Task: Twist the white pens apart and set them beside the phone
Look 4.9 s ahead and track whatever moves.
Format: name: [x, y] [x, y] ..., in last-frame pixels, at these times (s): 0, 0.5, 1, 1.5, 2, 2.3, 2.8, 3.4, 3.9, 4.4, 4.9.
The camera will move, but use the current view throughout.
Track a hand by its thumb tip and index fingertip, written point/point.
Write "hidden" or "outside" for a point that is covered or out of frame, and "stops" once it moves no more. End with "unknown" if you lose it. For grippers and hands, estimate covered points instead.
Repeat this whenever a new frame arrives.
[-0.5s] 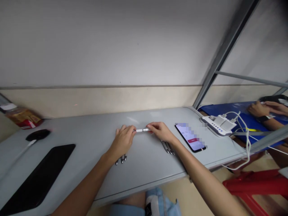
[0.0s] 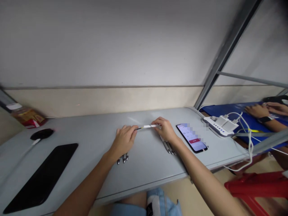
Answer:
white pen with grey grip: [143, 127] [143, 128] [143, 131] [143, 130] [142, 130] [142, 129] [142, 130] [143, 131] [142, 132] [140, 133] [143, 130]
left hand: [136, 132]/[139, 131] [136, 132]/[139, 131] [137, 133]/[137, 135] [137, 133]/[138, 134] [137, 132]/[138, 134] [136, 132]/[137, 134] [137, 133]/[138, 134] [138, 134]/[139, 136] [134, 133]/[135, 138] [132, 134]/[133, 139] [137, 133]/[138, 135]
right hand: [156, 127]/[152, 125] [156, 127]/[151, 126] [148, 131]/[145, 130] [150, 126]/[147, 123] [150, 131]/[149, 127] [150, 131]/[150, 128] [150, 129]/[150, 133] [149, 132]/[150, 131] [148, 134]/[145, 131] [147, 136]/[144, 133] [148, 128]/[147, 130]

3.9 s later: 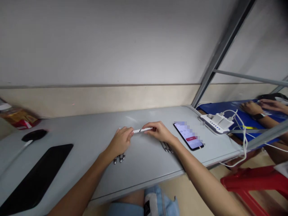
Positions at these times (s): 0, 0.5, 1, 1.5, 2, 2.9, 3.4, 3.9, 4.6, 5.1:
white pen with grey grip: [139, 131] [136, 131] [140, 128] [161, 123] [160, 124] [160, 125] [160, 124] [152, 130] [155, 138] [155, 138]
left hand: [131, 133]/[132, 137] [129, 134]/[130, 139] [133, 132]/[135, 135] [132, 131]/[133, 131] [127, 131]/[128, 131] [128, 134]/[128, 132] stops
right hand: [145, 132]/[142, 130] [143, 135]/[141, 132] [145, 127]/[144, 129] [160, 113]/[158, 111] [161, 113]/[159, 110] [160, 113]/[158, 112] [158, 114]/[157, 114] [151, 121]/[149, 118] [151, 128]/[151, 127] [152, 128]/[151, 127]

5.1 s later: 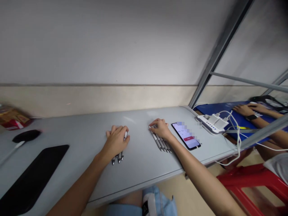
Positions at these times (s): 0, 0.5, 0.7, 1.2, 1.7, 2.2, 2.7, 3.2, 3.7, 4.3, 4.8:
white pen with grey grip: [124, 145] [124, 145] [125, 144] [131, 146] [133, 142] [139, 129] stops
left hand: [128, 136]/[128, 134] [128, 137]/[128, 134] [128, 138]/[129, 134] [134, 139]/[134, 137] [135, 139]/[137, 137] [135, 133]/[135, 132] [133, 132]/[134, 134] [130, 132]/[132, 136] [133, 133]/[134, 132] [133, 133]/[133, 136] [135, 133]/[137, 132]
right hand: [151, 129]/[150, 127] [150, 128]/[149, 126] [150, 127]/[149, 126] [143, 138]/[138, 132] [145, 133]/[141, 128] [146, 126]/[147, 126] [147, 124]/[149, 134] [145, 129]/[143, 127] [146, 128]/[145, 129] [145, 130]/[142, 131] [149, 128]/[145, 129]

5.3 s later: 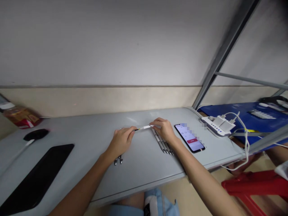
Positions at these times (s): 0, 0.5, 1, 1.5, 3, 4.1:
white pen with grey grip: [142, 128] [142, 132] [140, 131] [140, 130] [138, 131] [163, 126]
left hand: [134, 133]/[137, 131] [136, 135]/[136, 136] [136, 134]/[137, 135] [135, 133]/[136, 135] [128, 134]/[131, 139] [125, 133]/[124, 130]
right hand: [153, 127]/[149, 125] [146, 133]/[143, 131] [149, 134]/[146, 129] [149, 130]/[149, 132] [146, 131]/[146, 133] [163, 114]/[162, 112]

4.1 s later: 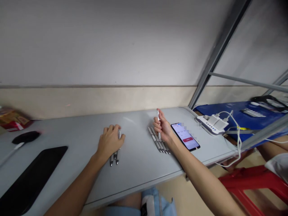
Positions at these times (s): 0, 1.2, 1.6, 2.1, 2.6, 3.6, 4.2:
white pen with grey grip: [159, 125] [151, 139] stops
white pen with grey grip: [118, 147] [118, 147] [118, 147] [118, 147] [120, 147] [137, 129] [137, 131]
left hand: [121, 134]/[121, 130] [122, 136]/[123, 130] [122, 136]/[121, 134] [122, 135]/[120, 135] [126, 136]/[121, 140] [132, 132]/[133, 132] [128, 134]/[130, 138]
right hand: [159, 114]/[158, 112] [146, 130]/[146, 128] [148, 130]/[147, 129] [152, 126]/[149, 124] [152, 123]/[151, 123] [147, 123]/[149, 131] [145, 126]/[148, 135]

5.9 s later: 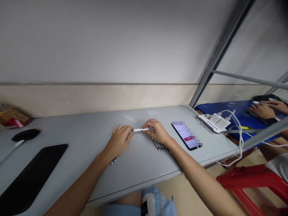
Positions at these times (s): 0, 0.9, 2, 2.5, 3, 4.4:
left hand: [133, 133]/[134, 133] [131, 130]/[134, 129] [132, 132]/[134, 131] [130, 129]/[129, 124] [130, 127]/[129, 124] [129, 131]/[130, 131]
right hand: [145, 131]/[143, 130] [149, 126]/[145, 125] [145, 128]/[147, 135] [147, 124]/[148, 131] [147, 125]/[145, 129] [146, 126]/[150, 134]

